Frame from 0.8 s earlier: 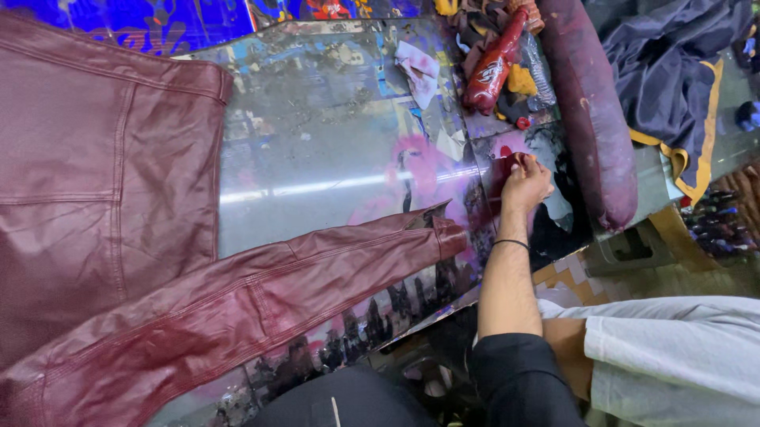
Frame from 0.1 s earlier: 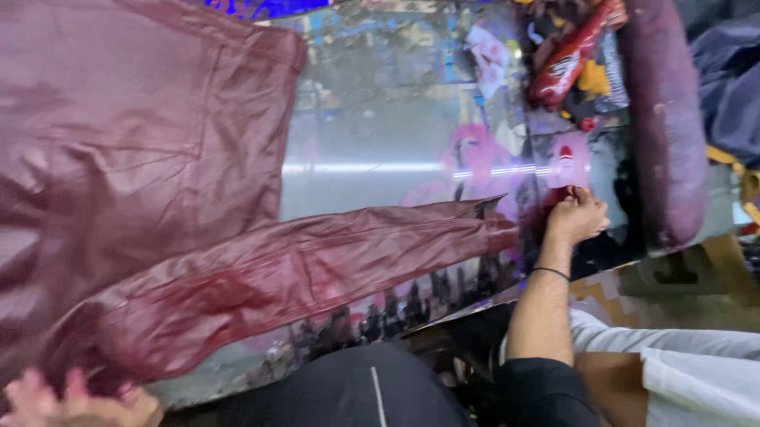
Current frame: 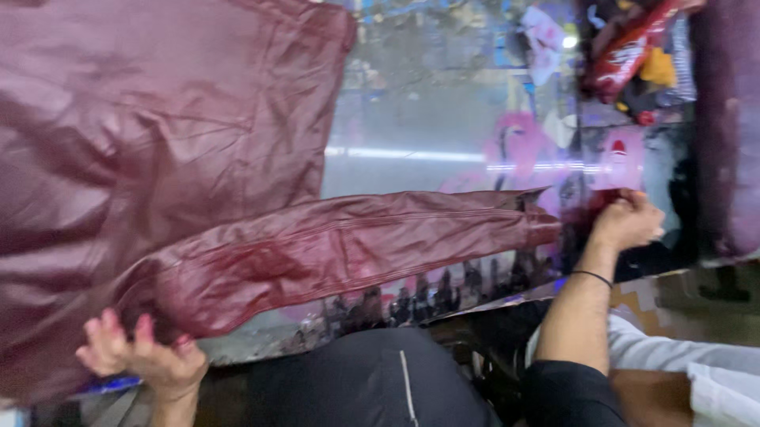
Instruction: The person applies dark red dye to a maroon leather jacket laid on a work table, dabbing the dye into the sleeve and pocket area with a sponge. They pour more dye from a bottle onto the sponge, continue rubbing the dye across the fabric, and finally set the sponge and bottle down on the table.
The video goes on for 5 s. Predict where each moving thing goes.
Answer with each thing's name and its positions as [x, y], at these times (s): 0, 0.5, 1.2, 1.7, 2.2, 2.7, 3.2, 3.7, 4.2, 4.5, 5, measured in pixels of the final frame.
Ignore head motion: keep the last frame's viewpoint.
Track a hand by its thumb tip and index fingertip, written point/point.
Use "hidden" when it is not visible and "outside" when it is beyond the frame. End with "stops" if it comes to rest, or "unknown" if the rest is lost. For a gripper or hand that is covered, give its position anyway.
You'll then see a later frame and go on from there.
small orange sponge stained with red dye: [615, 199] [421, 244] [369, 229] [370, 218] [368, 221] [369, 248] [367, 275] [391, 255] [377, 237] [380, 224] [375, 214]
left hand: [180, 336]/[139, 314] [225, 326]/[200, 302] [352, 282]/[347, 215] [352, 285]/[342, 214] [348, 287]/[344, 215] [348, 290]/[346, 217] [348, 291]/[347, 217] [349, 295]/[347, 220] [348, 290]/[348, 218] stops
right hand: [626, 194]/[628, 182] [425, 263]/[431, 246] [371, 238]/[368, 227] [365, 231]/[365, 219] [360, 240]/[358, 223] [366, 269]/[360, 250] [374, 296]/[359, 280] [382, 276]/[374, 261] [372, 253]/[367, 242] [372, 243]/[368, 229] [366, 231]/[364, 217]

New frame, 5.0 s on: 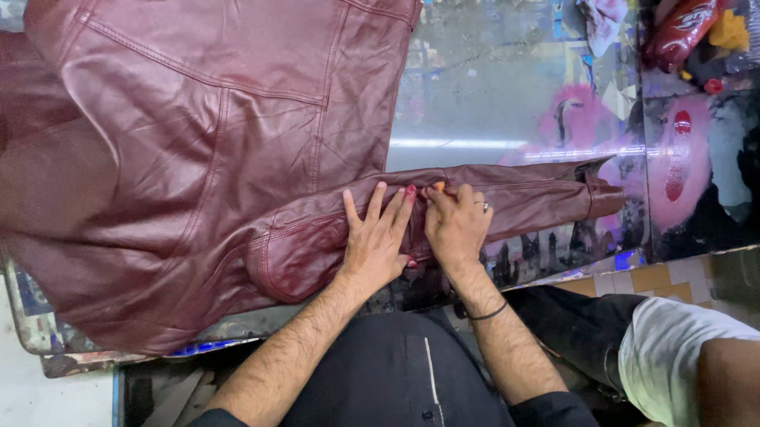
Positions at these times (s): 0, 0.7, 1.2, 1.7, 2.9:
small orange sponge stained with red dye: [437, 189] [439, 232] [456, 237] [449, 210] [435, 211]
right hand: [428, 205]/[427, 192] [436, 249]/[434, 234] [457, 251]/[452, 237] [453, 226]/[447, 211] [453, 219]/[441, 213]

